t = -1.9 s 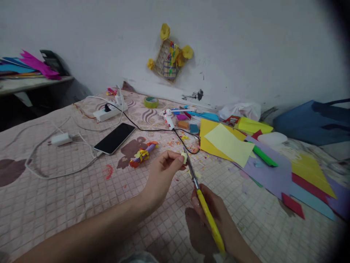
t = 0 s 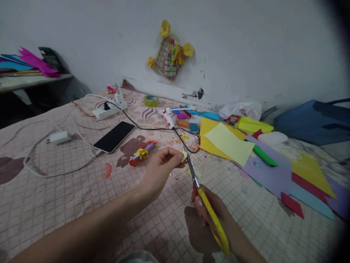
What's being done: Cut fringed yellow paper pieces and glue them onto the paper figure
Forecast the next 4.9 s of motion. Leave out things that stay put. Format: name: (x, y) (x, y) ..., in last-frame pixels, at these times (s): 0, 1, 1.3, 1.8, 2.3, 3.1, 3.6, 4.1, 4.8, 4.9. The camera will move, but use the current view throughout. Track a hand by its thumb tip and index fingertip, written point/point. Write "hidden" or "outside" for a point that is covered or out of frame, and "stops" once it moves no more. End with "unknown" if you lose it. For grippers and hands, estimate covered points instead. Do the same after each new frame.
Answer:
scissors with yellow and red handles: (201, 192) (206, 189) (204, 189) (201, 191) (201, 192) (201, 192) (201, 192) (212, 183) (226, 180) (226, 180)
small pale yellow paper piece: (184, 156) (189, 161) (187, 159) (185, 156) (185, 156) (185, 156) (185, 156) (197, 172) (201, 186) (200, 185)
left hand: (185, 154)/(182, 159) (190, 162)/(187, 166) (189, 160)/(186, 165) (187, 158)/(184, 161) (187, 158)/(184, 162) (187, 158)/(184, 161) (186, 158)/(184, 162) (194, 172)/(193, 175) (206, 190)/(200, 190) (206, 193)/(198, 191)
right hand: (192, 197)/(195, 207) (198, 191)/(197, 199) (194, 193)/(198, 202) (192, 195)/(198, 206) (193, 197)/(199, 208) (193, 197)/(199, 207) (193, 197)/(199, 207) (206, 186)/(201, 201) (204, 184)/(210, 184) (203, 185)/(209, 186)

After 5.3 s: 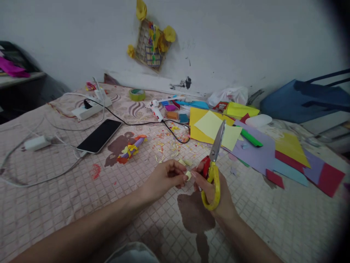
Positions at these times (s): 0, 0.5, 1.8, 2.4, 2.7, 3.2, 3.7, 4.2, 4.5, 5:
scissors with yellow and red handles: (212, 165) (205, 169) (190, 180) (190, 180) (190, 180) (190, 180) (190, 180) (193, 175) (202, 166) (206, 165)
small pale yellow paper piece: (188, 175) (178, 156) (171, 147) (171, 148) (171, 147) (170, 147) (169, 146) (171, 149) (183, 172) (188, 175)
left hand: (192, 179)/(187, 174) (179, 156)/(175, 162) (171, 147)/(170, 151) (170, 147)/(170, 151) (171, 147)/(170, 151) (169, 146)/(169, 150) (168, 144)/(167, 149) (172, 149)/(169, 153) (185, 171)/(183, 174) (189, 173)/(185, 174)
right hand: (192, 171)/(198, 172) (195, 173)/(193, 180) (180, 189)/(187, 192) (179, 187)/(187, 192) (181, 187)/(189, 192) (181, 188)/(190, 193) (181, 187)/(190, 194) (184, 181)/(190, 190) (189, 176)/(192, 177) (189, 176)/(195, 174)

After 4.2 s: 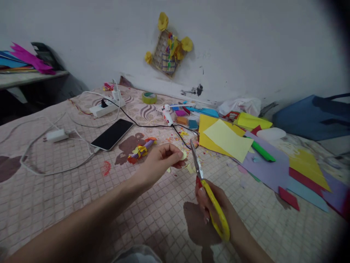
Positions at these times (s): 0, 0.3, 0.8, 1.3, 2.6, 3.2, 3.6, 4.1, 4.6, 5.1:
scissors with yellow and red handles: (203, 183) (213, 175) (217, 175) (203, 188) stops
small pale yellow paper piece: (184, 155) (194, 180) (197, 182) (183, 152) (182, 151) stops
left hand: (185, 155)/(181, 159) (196, 178)/(193, 181) (200, 182)/(195, 182) (185, 155)/(181, 158) (185, 153)/(181, 157) stops
right hand: (194, 189)/(199, 199) (200, 184)/(202, 186) (199, 184)/(205, 183) (194, 191)/(195, 195) (191, 195)/(198, 201) stops

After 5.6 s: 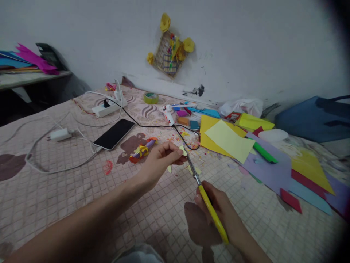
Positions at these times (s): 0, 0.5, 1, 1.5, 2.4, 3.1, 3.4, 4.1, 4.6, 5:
scissors with yellow and red handles: (202, 189) (202, 189) (203, 190) (204, 190) (206, 188) (219, 175) (222, 173) (217, 179) (213, 182) (217, 180)
small pale yellow paper piece: (183, 150) (184, 153) (183, 153) (182, 151) (182, 152) (181, 152) (178, 155) (185, 166) (197, 190) (198, 188)
left hand: (184, 152)/(180, 155) (186, 155)/(182, 157) (186, 155)/(181, 158) (183, 151)/(179, 154) (183, 151)/(179, 154) (181, 154)/(178, 155) (178, 155)/(175, 157) (187, 166)/(183, 169) (198, 191)/(195, 193) (201, 188)/(195, 188)
right hand: (192, 197)/(199, 202) (193, 196)/(200, 203) (194, 197)/(201, 204) (196, 193)/(202, 203) (201, 192)/(200, 203) (214, 179)/(211, 186) (214, 177)/(215, 183) (213, 186)/(207, 189) (197, 188)/(204, 186) (198, 186)/(206, 184)

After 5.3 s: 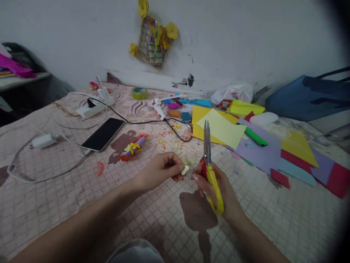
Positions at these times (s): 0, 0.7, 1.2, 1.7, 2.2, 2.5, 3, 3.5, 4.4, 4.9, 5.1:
scissors with yellow and red handles: (209, 169) (205, 173) (198, 180) (198, 180) (199, 180) (198, 180) (199, 180) (197, 180) stops
small pale yellow paper piece: (185, 169) (181, 158) (175, 148) stops
left hand: (188, 168)/(182, 170) (183, 158)/(178, 161) (176, 151)/(173, 153) (176, 152)/(172, 155) (176, 152)/(172, 155) (177, 153)/(172, 155) (176, 153)/(171, 155) (176, 150)/(173, 154) stops
right hand: (192, 174)/(197, 172) (195, 176)/(195, 182) (190, 184)/(193, 193) (188, 185)/(197, 193) (190, 187)/(197, 192) (190, 187)/(198, 192) (190, 188)/(197, 192) (189, 186)/(194, 193) stops

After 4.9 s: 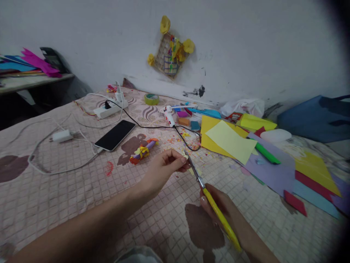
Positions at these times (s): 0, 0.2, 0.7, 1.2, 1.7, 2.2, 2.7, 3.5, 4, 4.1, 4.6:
scissors with yellow and red handles: (205, 191) (205, 192) (210, 188) (212, 185) (219, 178) (218, 178) (219, 180) (201, 191) stops
small pale yellow paper piece: (186, 157) (186, 157) (188, 158) (186, 157) (194, 172) (198, 182) (194, 171) (186, 155) stops
left hand: (188, 158)/(185, 163) (188, 159)/(184, 162) (188, 160)/(185, 163) (186, 157)/(183, 160) (197, 175)/(192, 176) (201, 187)/(196, 185) (195, 172)/(189, 175) (186, 156)/(183, 160) stops
right hand: (196, 199)/(203, 204) (195, 199)/(202, 205) (203, 190)/(207, 203) (205, 188)/(207, 201) (201, 185)/(206, 186) (199, 187)/(205, 184) (205, 184)/(207, 188) (190, 198)/(195, 202) (190, 199)/(197, 203) stops

